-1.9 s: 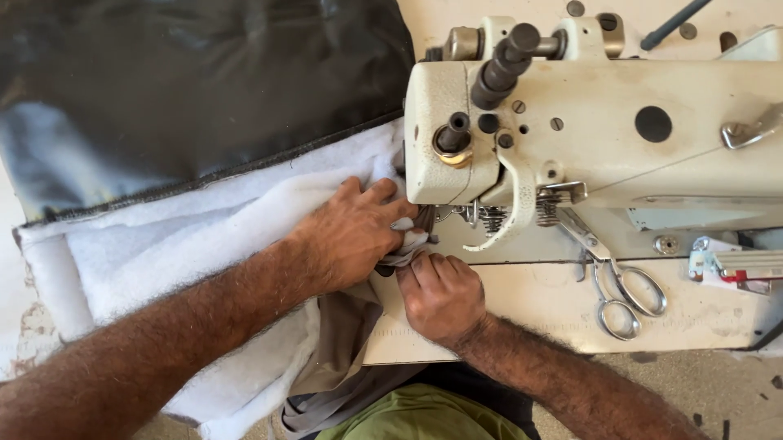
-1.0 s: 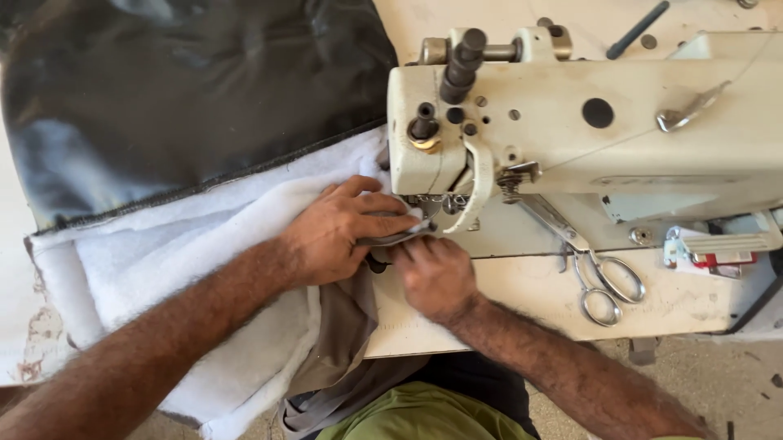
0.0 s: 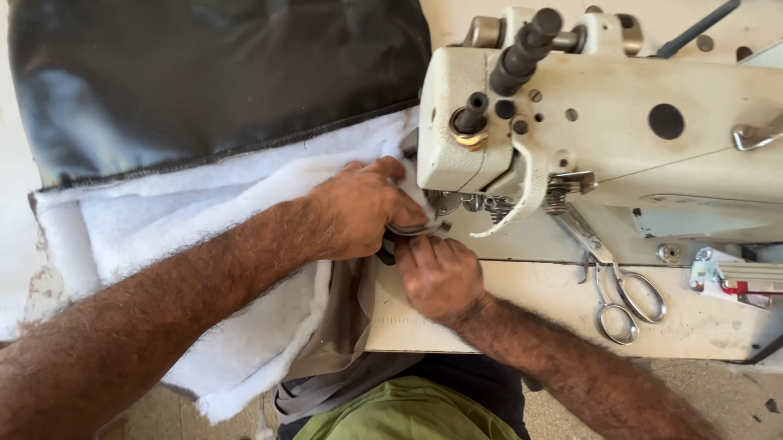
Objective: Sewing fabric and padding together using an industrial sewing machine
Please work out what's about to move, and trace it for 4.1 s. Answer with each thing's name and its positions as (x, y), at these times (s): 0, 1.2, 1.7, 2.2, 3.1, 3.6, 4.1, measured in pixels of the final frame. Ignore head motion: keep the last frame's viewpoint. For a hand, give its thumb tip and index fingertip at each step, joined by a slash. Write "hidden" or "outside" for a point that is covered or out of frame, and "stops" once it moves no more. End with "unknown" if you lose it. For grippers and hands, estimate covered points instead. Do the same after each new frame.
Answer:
black and brown fabric piece with white padding: (232, 186) (231, 180) (230, 182) (233, 186) (249, 171) (249, 176) (250, 169)
left hand: (376, 224)/(421, 237) (390, 198)/(429, 200) (402, 217)/(427, 189) (395, 232)/(446, 227) (400, 206)/(423, 217) (427, 238)/(410, 233) (408, 247)/(399, 236)
right hand: (403, 253)/(410, 257) (405, 242)/(397, 231) (410, 232)/(415, 231) (418, 266)/(416, 270) (428, 253)/(416, 247) (428, 251)/(422, 258) (431, 254)/(418, 254)

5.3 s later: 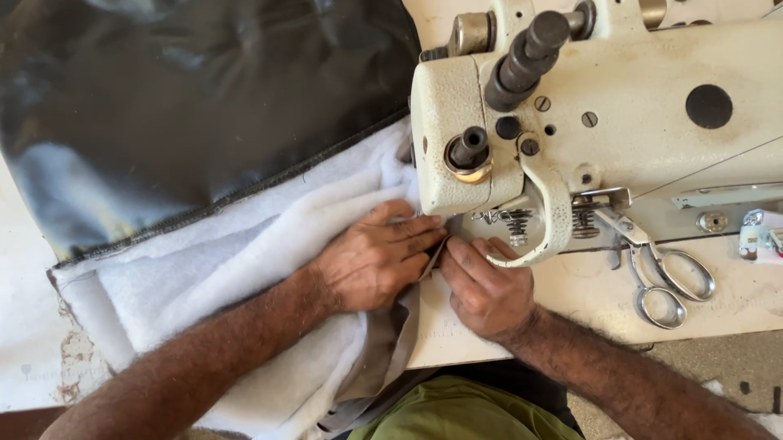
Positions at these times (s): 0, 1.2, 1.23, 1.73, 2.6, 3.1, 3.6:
black and brown fabric piece with white padding: (245, 218) (241, 228) (240, 229) (251, 229) (252, 232) (252, 231) (257, 241)
left hand: (437, 266)/(426, 262) (419, 239)/(429, 236) (419, 238)/(429, 236) (428, 249)/(432, 243) (431, 238)/(435, 244) (435, 231)/(441, 232) (434, 234)/(448, 230)
right hand: (452, 266)/(441, 257) (457, 248)/(453, 249) (457, 249)/(453, 249) (459, 256)/(454, 251) (465, 253)/(463, 250) (488, 251)/(479, 244) unknown

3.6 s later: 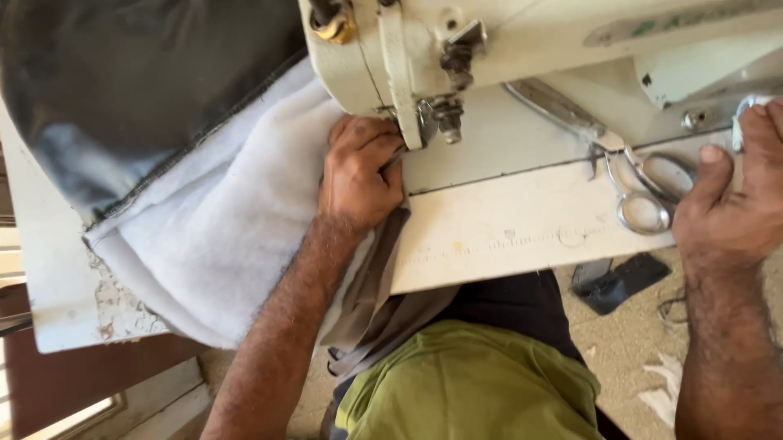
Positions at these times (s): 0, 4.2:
left hand: (391, 153)/(403, 147) (315, 263)/(319, 253)

